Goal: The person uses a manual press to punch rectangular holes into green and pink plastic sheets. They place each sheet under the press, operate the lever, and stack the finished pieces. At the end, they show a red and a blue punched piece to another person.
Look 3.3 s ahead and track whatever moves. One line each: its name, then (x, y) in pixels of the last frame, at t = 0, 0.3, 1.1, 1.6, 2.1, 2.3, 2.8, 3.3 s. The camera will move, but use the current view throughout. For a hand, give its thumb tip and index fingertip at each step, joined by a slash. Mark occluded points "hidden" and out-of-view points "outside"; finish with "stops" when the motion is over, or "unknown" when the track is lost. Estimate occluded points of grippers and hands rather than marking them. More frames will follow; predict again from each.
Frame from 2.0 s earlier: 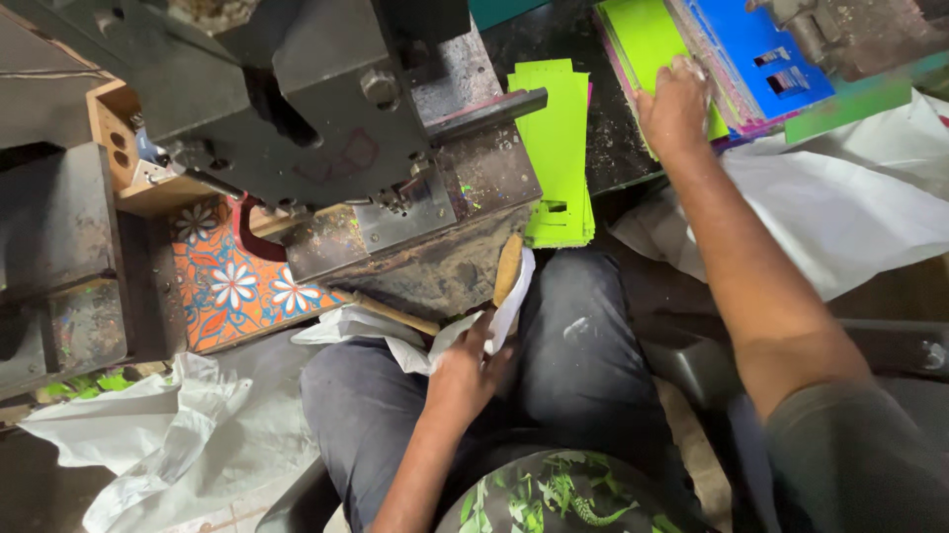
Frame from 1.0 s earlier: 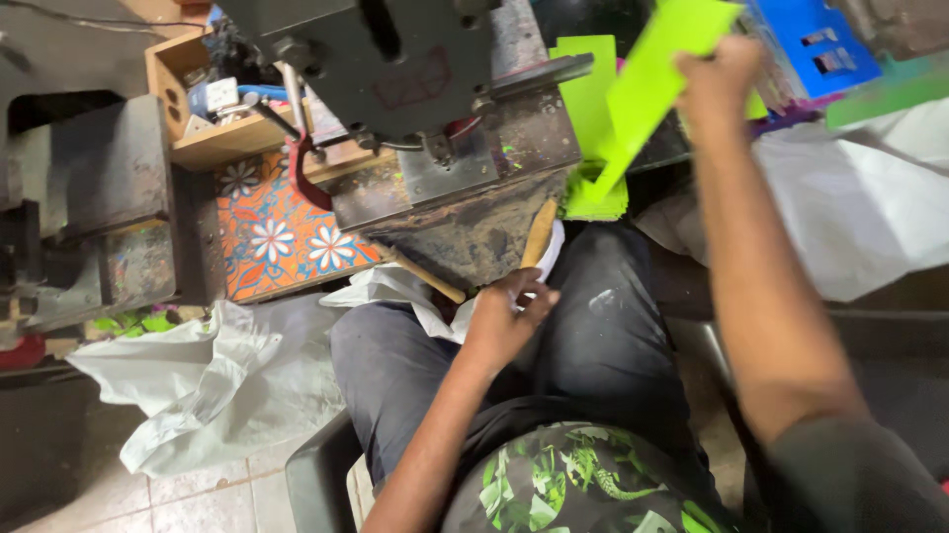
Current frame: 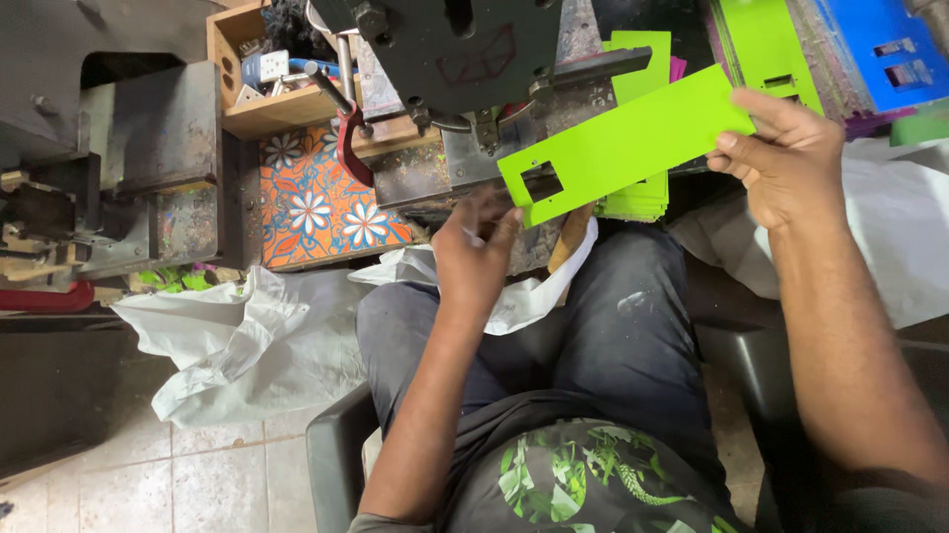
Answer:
lime green plastic sheet: (626, 145) (630, 144) (619, 144) (620, 142) (565, 123) (563, 124) (550, 129) (550, 128)
left hand: (519, 211)/(496, 186) (544, 230)/(521, 195) (532, 227)/(517, 200) (526, 225)/(517, 198) (458, 184)/(456, 165) (450, 180)/(448, 162) (443, 183)/(434, 159) (442, 181)/(432, 159)
right hand: (726, 134)/(737, 95) (725, 133)/(739, 93) (715, 151)/(730, 105) (714, 150)/(727, 110) (648, 137)/(657, 91) (636, 137)/(650, 92) (626, 143)/(642, 103) (623, 145)/(640, 101)

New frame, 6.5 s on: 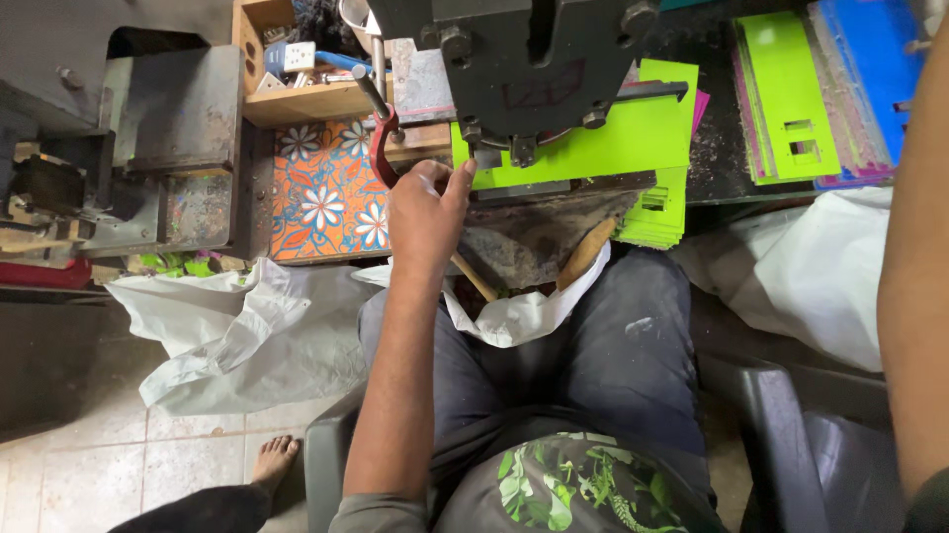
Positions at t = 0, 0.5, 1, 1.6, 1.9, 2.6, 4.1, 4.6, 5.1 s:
lime green plastic sheet: (578, 148) (578, 149) (572, 146) (567, 166) (667, 235) (767, 92) (780, 109) stops
red plate with five cutouts: hidden hidden hidden hidden outside outside hidden (631, 299) (564, 297)
blue plate with two cutouts: (881, 67) (881, 67) (881, 67) (881, 67) (881, 67) (881, 67) (881, 67) outside (901, 133)
left hand: (470, 163)/(452, 182) (469, 160)/(455, 180) (471, 156)/(460, 177) (480, 183)/(459, 193) (582, 288)/(568, 293) (560, 314)/(552, 295) (813, 361)/(815, 309) (631, 279)/(637, 272) (545, 272)/(570, 259)

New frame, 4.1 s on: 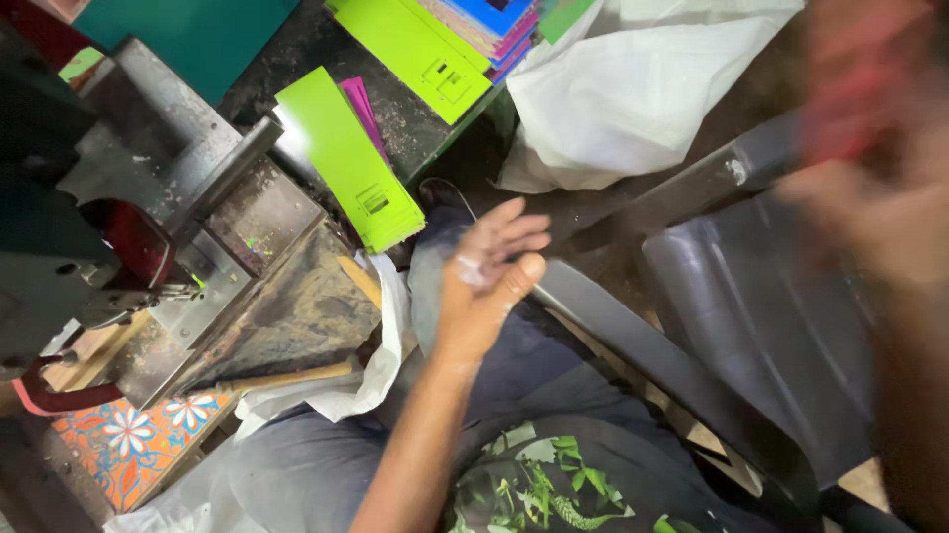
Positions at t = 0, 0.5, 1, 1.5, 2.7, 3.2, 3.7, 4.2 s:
red plate with five cutouts: hidden (412, 300) (355, 347) (198, 495) outside outside outside outside
blue plate with two cutouts: (489, 10) outside (478, 18) (365, 194) outside outside outside outside
left hand: (531, 257)/(514, 209) (392, 289)/(403, 272) (306, 351)/(336, 312) outside/(165, 478) outside outside outside outside

